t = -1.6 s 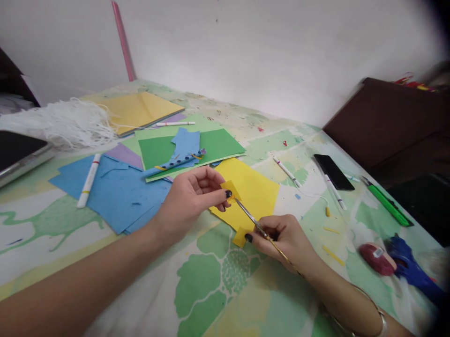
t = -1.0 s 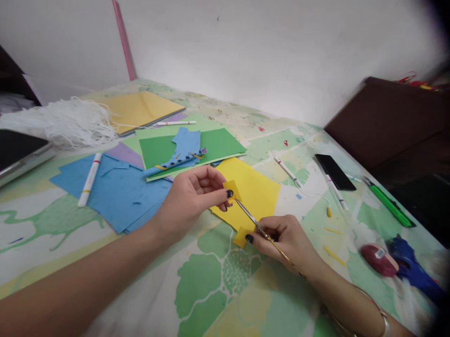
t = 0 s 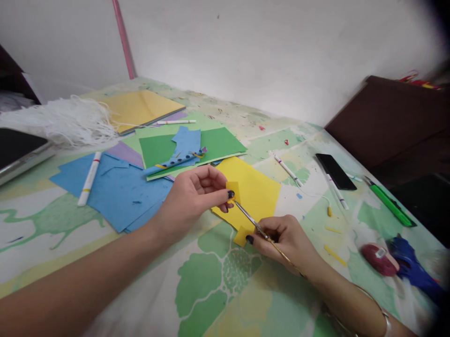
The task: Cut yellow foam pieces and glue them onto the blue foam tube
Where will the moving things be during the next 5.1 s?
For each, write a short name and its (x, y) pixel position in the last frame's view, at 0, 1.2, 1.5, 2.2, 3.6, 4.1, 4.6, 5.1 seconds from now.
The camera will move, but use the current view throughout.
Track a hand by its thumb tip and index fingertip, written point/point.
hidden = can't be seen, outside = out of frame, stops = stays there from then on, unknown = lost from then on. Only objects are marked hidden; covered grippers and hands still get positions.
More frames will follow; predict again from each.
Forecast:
left hand: (233, 194)/(227, 186) (235, 194)/(228, 186) (235, 194)/(228, 186) (235, 194)/(228, 187) (239, 198)/(231, 188) (243, 202)/(235, 194) (245, 200)/(236, 200) (246, 202)/(237, 202)

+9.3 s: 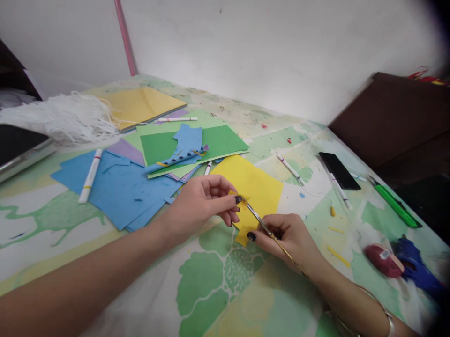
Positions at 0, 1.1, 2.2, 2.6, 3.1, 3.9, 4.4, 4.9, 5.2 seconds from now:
gold-handled scissors: (266, 228) (266, 228) (264, 229) (263, 230) (262, 234) (261, 236) stops
small yellow foam piece: (242, 198) (242, 198) (238, 197) (236, 200) (231, 206) (228, 210) (227, 214) (227, 217) (227, 218)
left hand: (243, 200)/(239, 196) (243, 191)/(237, 192) (241, 192)/(236, 192) (240, 192)/(236, 192) (242, 195)/(237, 198) (243, 199)/(237, 200) (243, 205)/(239, 204) (244, 208)/(240, 208) (244, 210)/(240, 209)
right hand: (251, 235)/(271, 245) (252, 234)/(272, 245) (252, 238)/(277, 245) (250, 239)/(274, 247) (248, 243)/(273, 249) (246, 247)/(273, 250) (246, 249)/(273, 251) stops

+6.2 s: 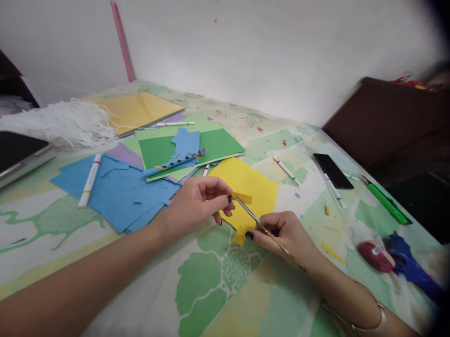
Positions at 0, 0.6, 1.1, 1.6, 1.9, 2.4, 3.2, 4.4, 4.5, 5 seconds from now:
gold-handled scissors: (263, 227) (261, 227) (262, 227) (269, 233) (265, 243) (267, 238) (268, 233) (269, 229) (272, 226) (277, 231)
small yellow foam piece: (240, 198) (240, 200) (240, 201) (223, 214) (220, 216) (218, 212) (220, 207) (218, 207) (216, 205) (221, 211)
left hand: (234, 200)/(234, 197) (232, 200)/(233, 199) (232, 201)/(231, 200) (222, 212)/(222, 213) (222, 224)/(222, 226) (228, 219)/(228, 220) (229, 214)/(232, 213) (229, 211)/(232, 211) (230, 207)/(231, 208) (228, 218)/(232, 215)
right hand: (249, 234)/(273, 240) (249, 234)/(273, 242) (248, 237)/(271, 245) (260, 254)/(279, 251) (258, 268)/(280, 259) (259, 261)/(280, 257) (258, 255)/(280, 251) (258, 246)/(278, 245) (260, 243)/(279, 243) (266, 251)/(280, 251)

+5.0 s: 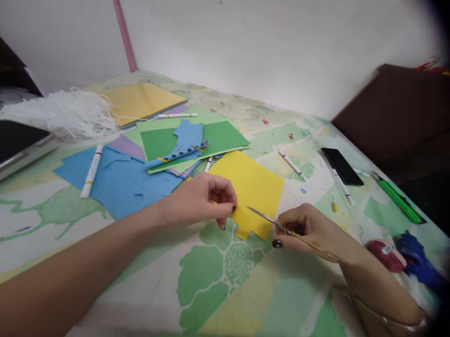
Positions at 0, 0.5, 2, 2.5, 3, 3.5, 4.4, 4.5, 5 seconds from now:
gold-handled scissors: (282, 227) (276, 240) (272, 240) (271, 240) (270, 239) (269, 238) (269, 232) (270, 232) (272, 228)
small yellow foam piece: (224, 205) (234, 222) (234, 225) (235, 225) (235, 226) (235, 225) (232, 219) (232, 218) (232, 210)
left hand: (231, 212)/(235, 209) (229, 222)/(231, 224) (227, 224)/(231, 228) (226, 225)/(231, 228) (227, 225)/(230, 230) (226, 224)/(229, 228) (229, 217)/(232, 219) (230, 218)/(234, 218) (232, 209)/(234, 207)
right hand: (270, 247)/(284, 247) (269, 259)/(289, 258) (265, 266)/(280, 261) (264, 265)/(286, 257) (263, 261)/(284, 254) (261, 253)/(288, 248) (259, 246)/(287, 246) (258, 245)/(287, 246) (260, 241)/(289, 242)

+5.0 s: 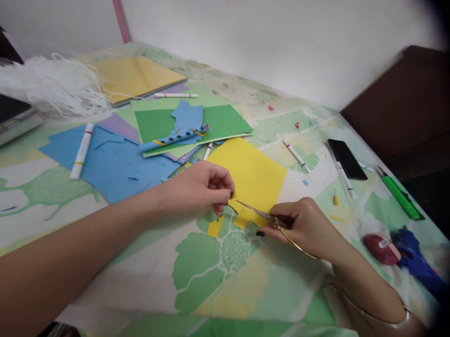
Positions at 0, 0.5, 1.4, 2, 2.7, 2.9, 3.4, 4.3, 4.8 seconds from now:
gold-handled scissors: (272, 219) (265, 201) (238, 190) (239, 190) stops
small yellow foam piece: (231, 199) (232, 166) (228, 164) stops
left hand: (232, 198)/(234, 197) (236, 162)/(233, 164) (230, 159)/(228, 161) (231, 161)/(229, 162) (230, 161)/(229, 163) (231, 162)/(230, 164) (231, 161)/(229, 161) stops
right hand: (258, 231)/(288, 233) (240, 205)/(261, 217) (217, 188)/(225, 204) (217, 189)/(227, 204) (217, 188)/(230, 207) (219, 188)/(233, 207) (220, 189)/(237, 209) (221, 191)/(244, 210) (221, 191)/(245, 209)

